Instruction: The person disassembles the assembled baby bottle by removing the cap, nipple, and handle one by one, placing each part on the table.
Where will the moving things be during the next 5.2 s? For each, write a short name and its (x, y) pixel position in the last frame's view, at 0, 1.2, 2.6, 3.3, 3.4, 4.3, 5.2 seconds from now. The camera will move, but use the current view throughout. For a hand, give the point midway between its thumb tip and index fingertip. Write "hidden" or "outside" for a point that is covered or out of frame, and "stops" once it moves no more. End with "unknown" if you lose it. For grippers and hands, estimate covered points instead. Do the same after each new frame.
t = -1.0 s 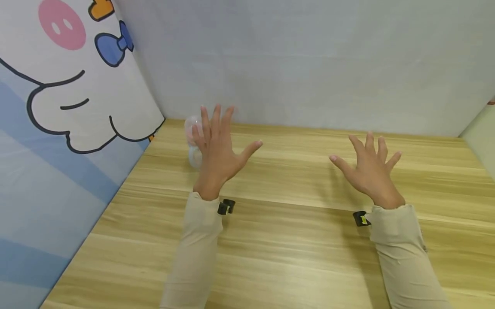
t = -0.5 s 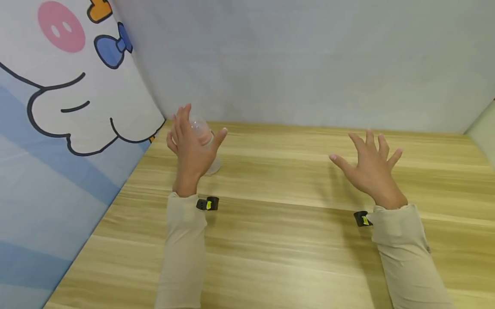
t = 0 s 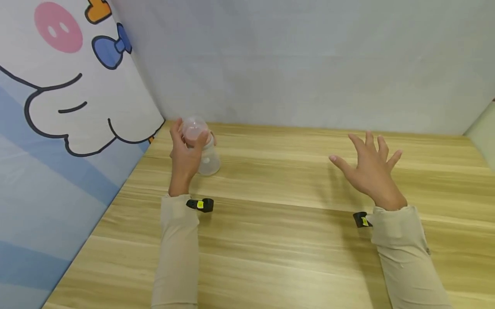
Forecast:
baby bottle with pink collar and pale blue handles: (204, 152) (216, 151) (234, 153) (257, 153) (259, 154) (279, 161) (288, 165)
clear dome bottle cap: (195, 128) (209, 128) (236, 121) (270, 126) (272, 127) (296, 138) (309, 141)
left hand: (194, 127) (216, 140) (233, 139) (257, 142) (259, 144) (279, 151) (291, 153)

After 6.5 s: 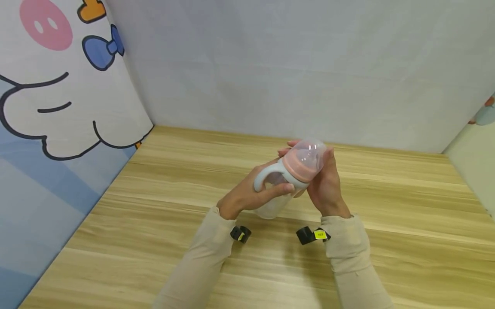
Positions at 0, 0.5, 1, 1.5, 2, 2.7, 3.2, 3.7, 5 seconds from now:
baby bottle with pink collar and pale blue handles: (285, 181) (286, 181) (282, 186) (284, 190) (290, 195) (292, 194) (290, 200) (292, 201) (288, 189)
clear dome bottle cap: (309, 154) (311, 154) (309, 160) (311, 168) (318, 175) (323, 174) (322, 180) (325, 182) (313, 162)
left hand: (291, 176) (291, 175) (289, 181) (289, 188) (294, 194) (297, 193) (296, 201) (298, 203) (295, 180)
right hand: (300, 147) (302, 146) (301, 152) (303, 149) (308, 155) (312, 157) (310, 161) (311, 163) (303, 146)

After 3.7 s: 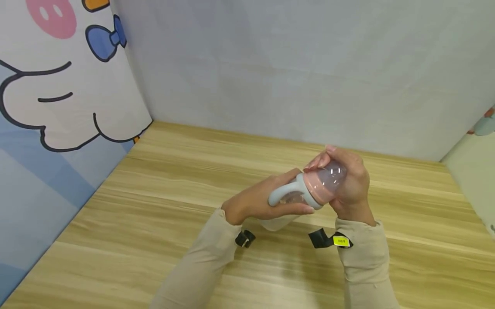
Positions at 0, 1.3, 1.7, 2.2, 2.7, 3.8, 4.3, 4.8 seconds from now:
baby bottle with pink collar and pale blue handles: (298, 195) (294, 183) (294, 186) (297, 189) (298, 190) stops
clear dome bottle cap: (330, 177) (319, 158) (320, 159) (327, 162) (328, 162) (331, 161) (333, 161) (337, 162)
left hand: (304, 197) (301, 175) (304, 172) (305, 181) (306, 181) (305, 186) (305, 188) (308, 189)
right hand: (319, 159) (312, 143) (314, 143) (318, 143) (322, 143) (325, 142) (327, 142) (334, 143)

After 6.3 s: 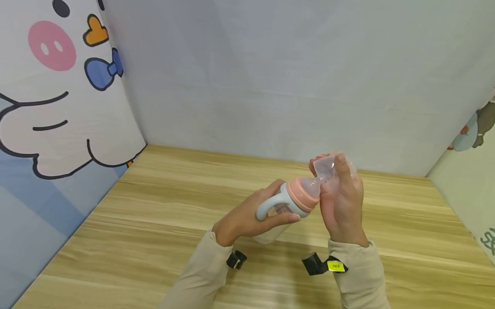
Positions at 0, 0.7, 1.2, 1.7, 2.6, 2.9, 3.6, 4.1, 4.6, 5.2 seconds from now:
baby bottle with pink collar and pale blue handles: (285, 203) (280, 199) (279, 198) (279, 198) (278, 198) stops
clear dome bottle cap: (333, 171) (341, 168) (346, 166) (356, 167) (362, 168) (360, 169) (359, 169) (357, 172) (357, 173) (352, 178)
left hand: (290, 202) (285, 198) (284, 197) stops
right hand: (324, 156) (331, 156) (335, 154) (346, 154) (352, 154) (352, 155) (351, 157) (348, 159) (350, 159) (344, 163)

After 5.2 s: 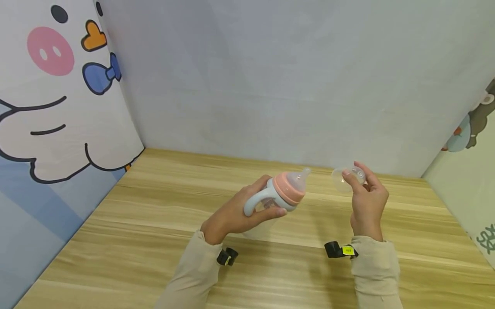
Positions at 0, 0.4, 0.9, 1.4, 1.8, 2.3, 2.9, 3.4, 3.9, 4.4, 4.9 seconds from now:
baby bottle with pink collar and pale blue handles: (273, 197) (266, 192) stops
clear dome bottle cap: (348, 179) (346, 180) (342, 183) (345, 186) (347, 188) (347, 190) (345, 196) (345, 198) (346, 202) stops
left hand: (279, 197) (273, 193) stops
right hand: (341, 165) (338, 167) (337, 171) (338, 174) (341, 176) (342, 180) (340, 185) (340, 188) (341, 193) stops

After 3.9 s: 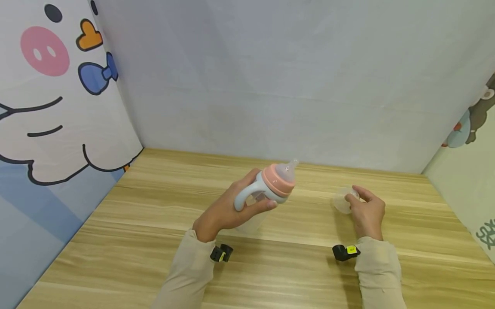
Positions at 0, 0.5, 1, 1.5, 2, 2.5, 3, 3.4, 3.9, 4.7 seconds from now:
right hand: (340, 190) (341, 192) (342, 193) (343, 192) (344, 192) (344, 191) (346, 182) (348, 173) (353, 163) (346, 157)

